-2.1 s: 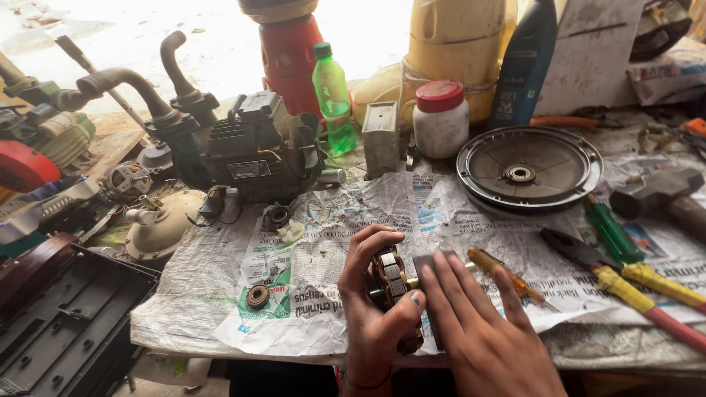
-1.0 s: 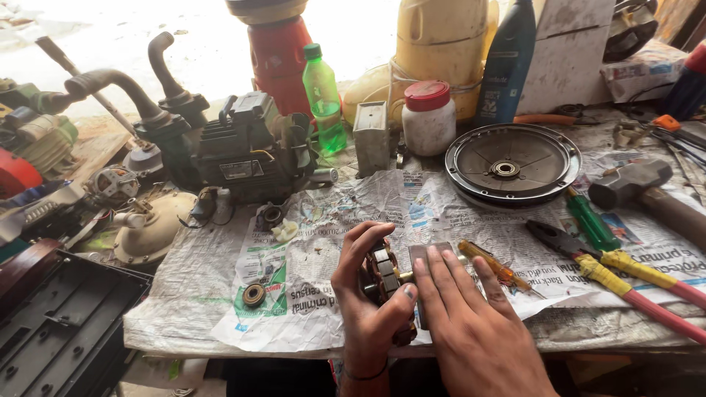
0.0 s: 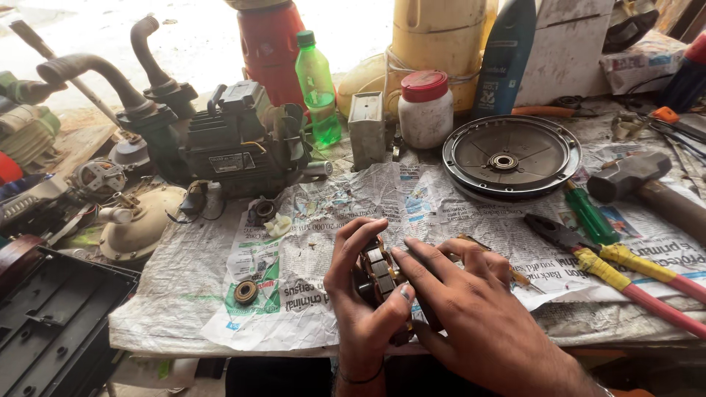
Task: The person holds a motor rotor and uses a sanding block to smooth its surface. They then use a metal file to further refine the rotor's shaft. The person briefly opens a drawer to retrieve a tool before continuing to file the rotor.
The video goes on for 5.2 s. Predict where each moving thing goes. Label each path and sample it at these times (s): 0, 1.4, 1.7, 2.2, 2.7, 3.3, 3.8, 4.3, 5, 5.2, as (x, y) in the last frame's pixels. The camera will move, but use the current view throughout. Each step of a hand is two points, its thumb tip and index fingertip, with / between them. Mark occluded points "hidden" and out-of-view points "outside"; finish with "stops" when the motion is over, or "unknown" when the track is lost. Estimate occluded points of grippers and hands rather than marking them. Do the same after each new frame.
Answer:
dark sanding block: (428, 298) hidden (415, 264) hidden hidden (430, 270) (435, 262) (428, 249) (414, 272) (416, 272)
right hand: (420, 328)/(402, 253) (430, 290)/(414, 234) (434, 294)/(420, 238) (432, 294)/(420, 239) (431, 291)/(417, 238) (424, 300)/(415, 243) (420, 297)/(411, 241) (412, 286)/(403, 234) (415, 300)/(406, 251) (409, 287)/(400, 242)

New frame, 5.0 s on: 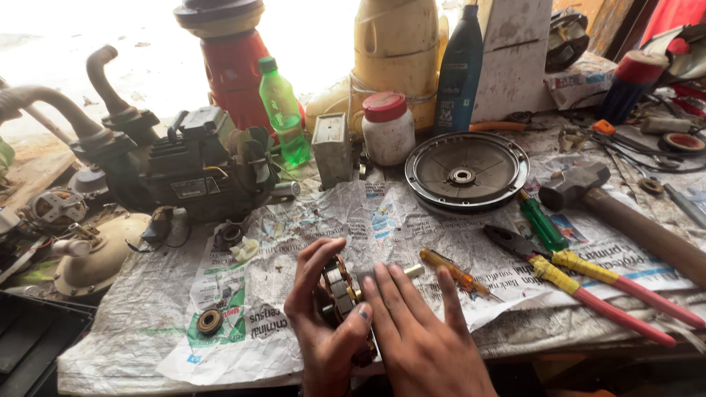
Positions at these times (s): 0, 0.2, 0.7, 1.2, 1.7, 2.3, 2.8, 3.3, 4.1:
dark sanding block: (381, 293) (383, 293) (390, 293) (381, 300) (395, 301) (399, 294) stops
right hand: (383, 322)/(372, 273) (378, 309)/(367, 265) (392, 322)/(371, 271) (395, 336)/(370, 283) (405, 330)/(376, 274) (410, 328)/(376, 275) (405, 329)/(375, 275) (413, 328)/(377, 273) (411, 326)/(382, 270)

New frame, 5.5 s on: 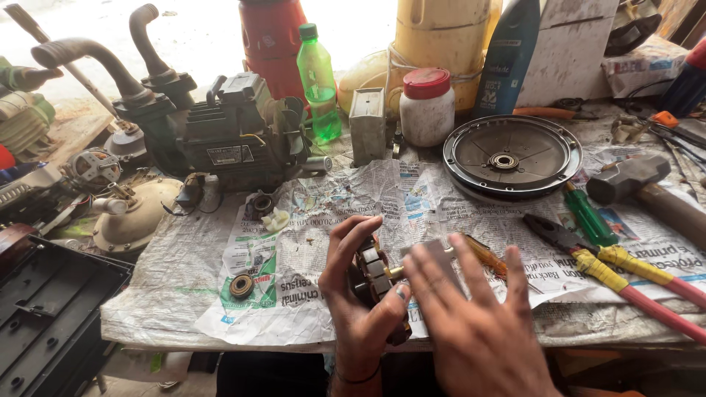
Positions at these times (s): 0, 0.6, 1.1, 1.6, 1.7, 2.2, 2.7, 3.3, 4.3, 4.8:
left hand: (397, 295)/(378, 219) (399, 295)/(377, 219) (405, 286)/(370, 219) (400, 283)/(364, 214) (405, 279)/(365, 214) (394, 278)/(356, 214) (405, 285)/(361, 213) (414, 284)/(373, 212) (407, 286)/(368, 213) (407, 289)/(368, 212)
right hand: (441, 298)/(416, 243) (448, 298)/(422, 244) (445, 298)/(417, 239) (438, 298)/(420, 248) (435, 292)/(420, 244) (438, 278)/(419, 235) (439, 294)/(419, 248) stops

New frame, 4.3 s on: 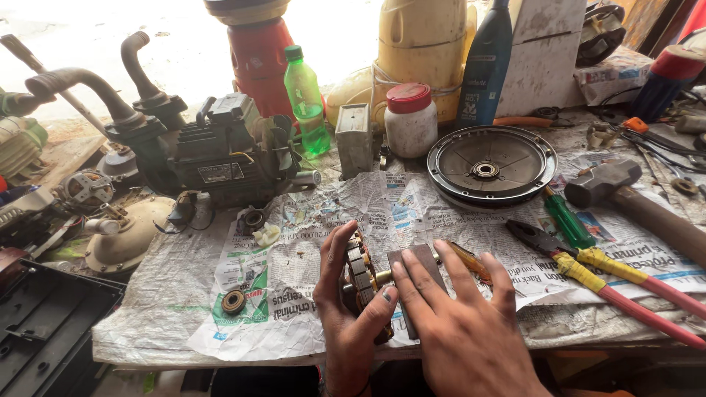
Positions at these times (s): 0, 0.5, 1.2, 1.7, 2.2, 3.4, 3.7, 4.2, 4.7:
right hand: (425, 305)/(401, 254) (424, 300)/(403, 248) (431, 301)/(405, 247) (442, 299)/(407, 245) (432, 298)/(398, 244) (432, 317)/(400, 259) (426, 308)/(399, 253) (434, 310)/(397, 254) (427, 306)/(396, 253)

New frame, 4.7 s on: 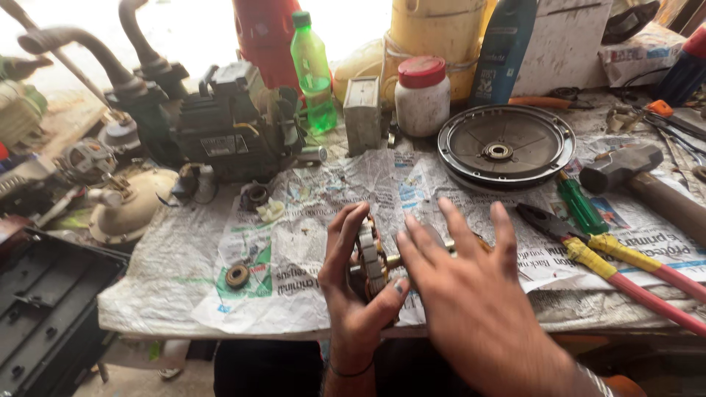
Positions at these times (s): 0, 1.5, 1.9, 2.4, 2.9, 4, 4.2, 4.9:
dark sanding block: (428, 256) (522, 215) (517, 241) (556, 247) (460, 318) (445, 313) (468, 306) (480, 282)
right hand: (433, 286)/(404, 232) (506, 213)/(492, 185) (538, 236)/(534, 214) (551, 256)/(562, 228) (470, 334)/(443, 246) (458, 324)/(428, 248) (477, 313)/(454, 238) (493, 288)/(491, 226)

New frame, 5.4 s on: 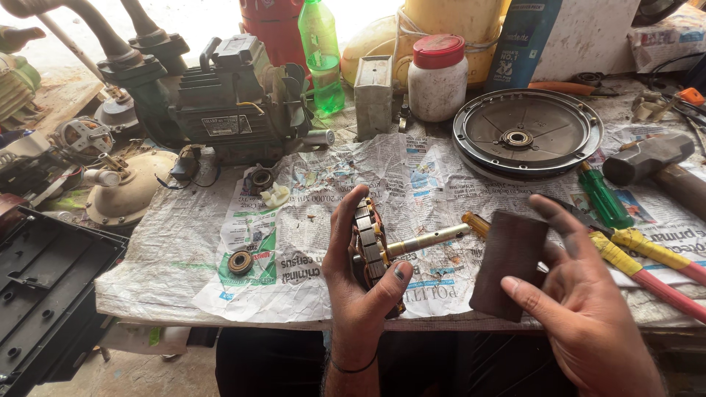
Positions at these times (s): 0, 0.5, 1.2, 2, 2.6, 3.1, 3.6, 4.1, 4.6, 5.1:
dark sanding block: (509, 265) (519, 256) (454, 265) (450, 262) (457, 267) (447, 260) (443, 253) (429, 245) (434, 240) (434, 241)
right hand: (515, 290)/(540, 207) (512, 274)/(532, 269) (438, 294)/(429, 243) (417, 282)/(423, 238) (442, 264)/(437, 229) (421, 251)/(421, 228) (415, 249)/(414, 226) (411, 248)/(414, 229) (407, 245)/(410, 227) (412, 242)/(417, 233)

